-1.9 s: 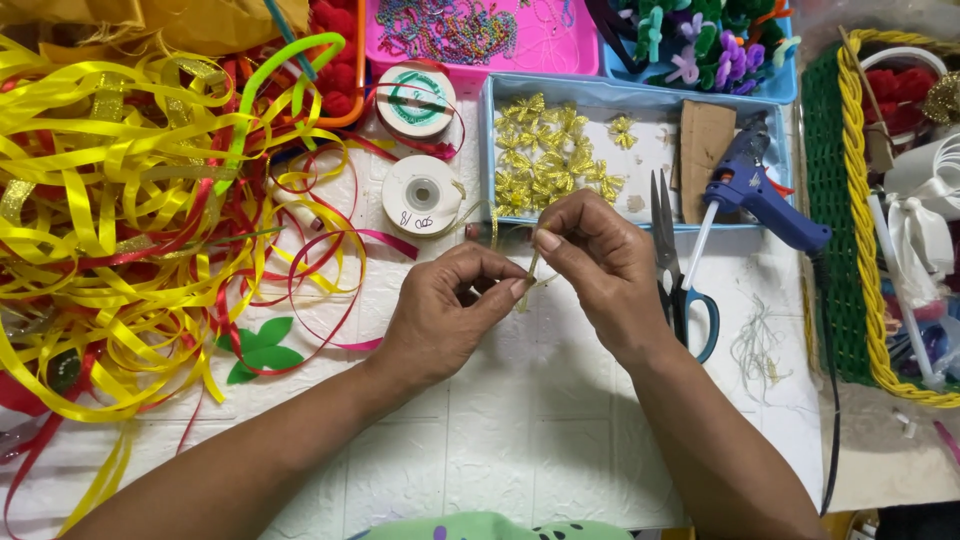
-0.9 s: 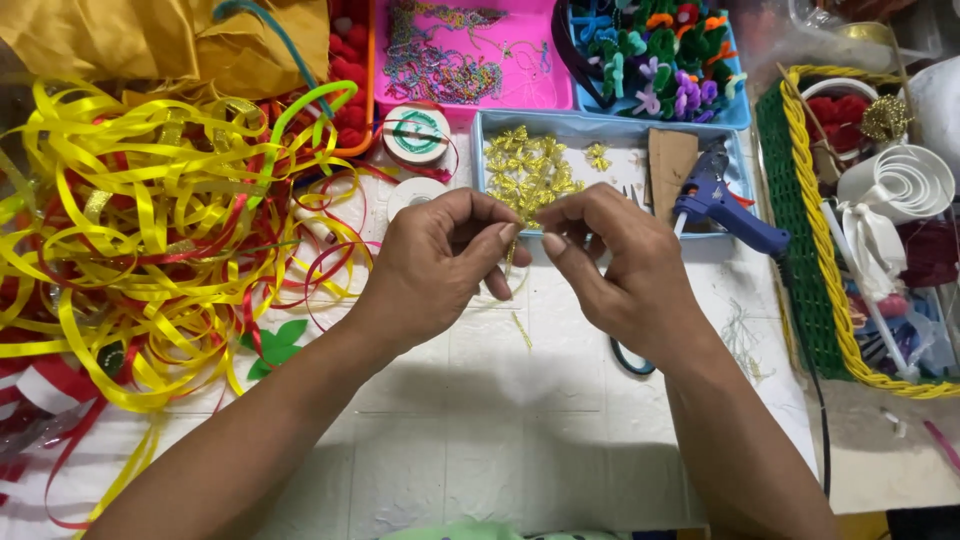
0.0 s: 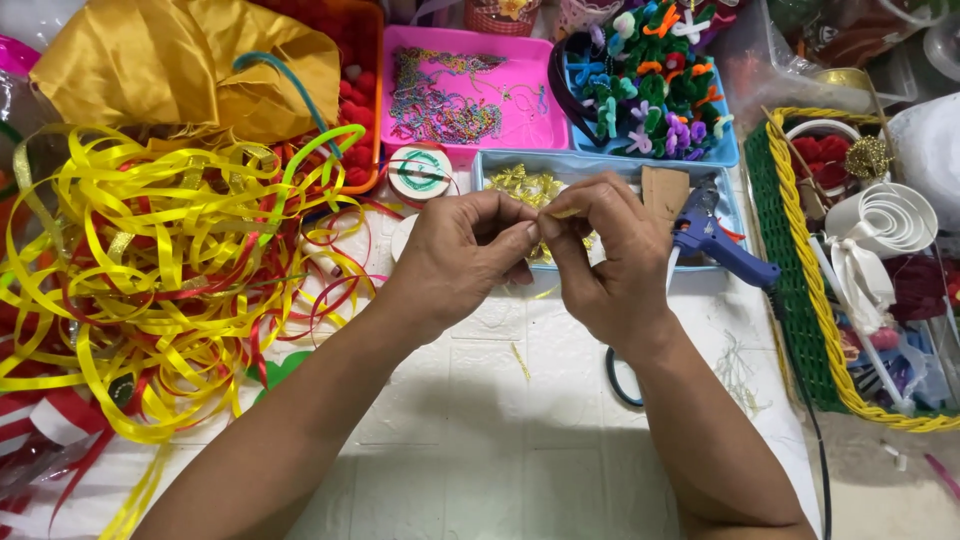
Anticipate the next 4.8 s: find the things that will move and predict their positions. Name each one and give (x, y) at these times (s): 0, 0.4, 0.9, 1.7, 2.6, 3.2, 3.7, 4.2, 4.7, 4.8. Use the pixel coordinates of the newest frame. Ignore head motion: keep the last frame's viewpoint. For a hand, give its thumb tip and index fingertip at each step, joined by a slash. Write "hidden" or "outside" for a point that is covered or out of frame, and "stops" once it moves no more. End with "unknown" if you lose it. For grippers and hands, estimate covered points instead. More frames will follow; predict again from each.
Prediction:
thin gold glitter ribbon: (549, 214) (525, 225) (538, 219) (534, 224) (562, 230) (559, 239) (546, 213) (557, 210) (545, 205) (544, 203)
left hand: (542, 226)/(549, 227) (524, 222)/(534, 218) (533, 233)/(541, 211) (534, 236)/(538, 178) (551, 240)/(562, 236) (546, 259)/(546, 252) (538, 239)/(537, 239) (538, 227)/(551, 232) (531, 232)/(539, 227) (528, 229)/(535, 227)
right hand: (551, 210)/(545, 217) (537, 218)/(519, 222) (554, 219)/(532, 222) (547, 213)/(538, 212) (571, 200)/(575, 223) (572, 204)/(568, 220) (538, 222)/(532, 217) (559, 202)/(554, 216) (551, 207)/(543, 218) (546, 209)/(540, 219)

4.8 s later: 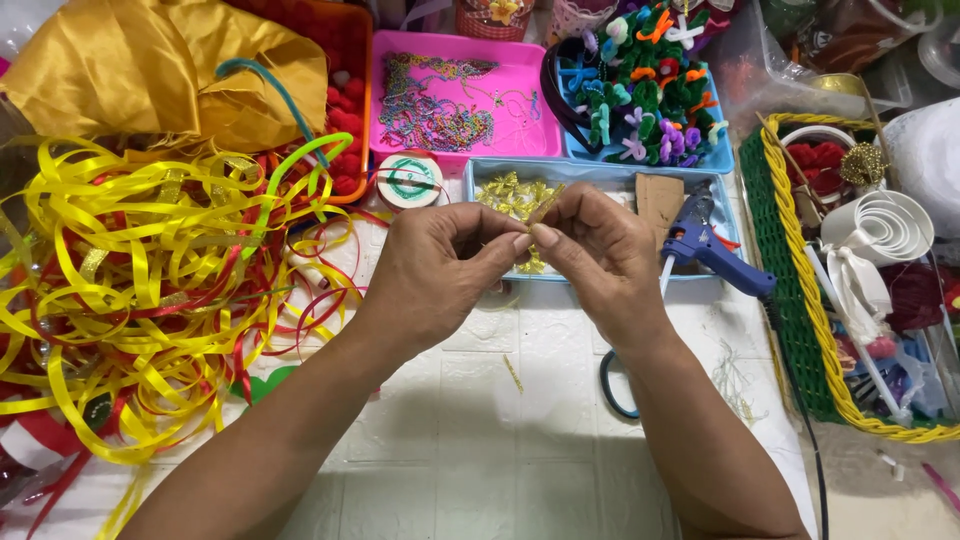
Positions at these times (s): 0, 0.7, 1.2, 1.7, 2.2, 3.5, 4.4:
thin gold glitter ribbon: (537, 216) (553, 215) (548, 220) (533, 238) (528, 223) (553, 225) (553, 220)
left hand: (521, 243)/(528, 239) (529, 255)/(538, 251) (524, 243)/(533, 251) (521, 232)/(540, 230) (521, 233)/(530, 213) (531, 241)/(541, 199) (541, 245)/(537, 252)
right hand: (539, 223)/(533, 232) (551, 209)/(546, 222) (544, 219)/(539, 229) (536, 232)/(526, 236) (551, 244)/(519, 225) (553, 222)/(565, 227) (546, 227)/(546, 231)

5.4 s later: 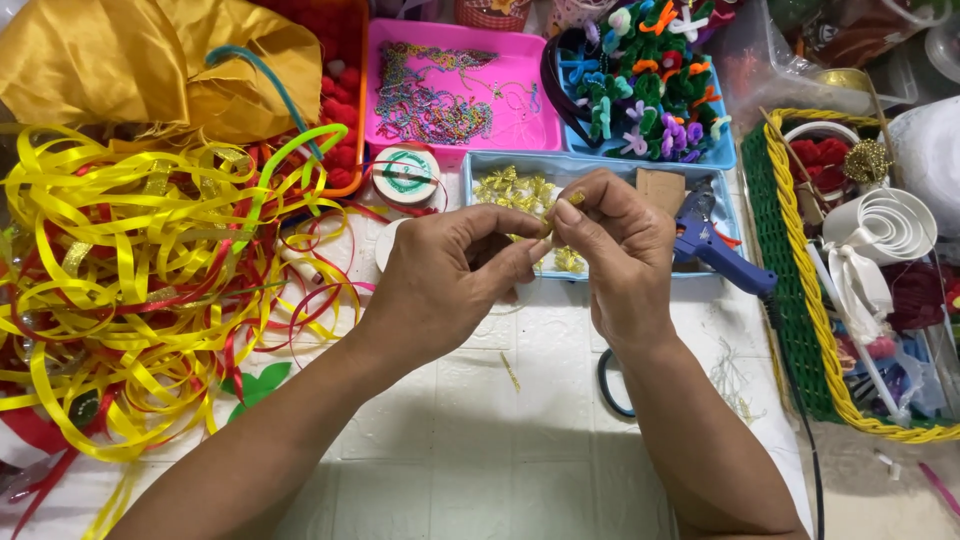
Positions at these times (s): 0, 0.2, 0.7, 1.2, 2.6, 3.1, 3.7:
thin gold glitter ribbon: (555, 216) (553, 217) (548, 226) (549, 213) (531, 218) (531, 221) (551, 232)
left hand: (544, 247)/(544, 236) (535, 243)/(537, 246) (533, 245)/(534, 251) (535, 241)/(537, 242) (525, 226)/(540, 226) (523, 238)/(536, 226) (545, 253)/(551, 246)
right hand: (560, 206)/(559, 220) (556, 209)/(557, 221) (564, 212)/(571, 220) (543, 219)/(550, 225) (542, 262)/(525, 215) (560, 228)/(547, 197) (562, 213)/(572, 222)

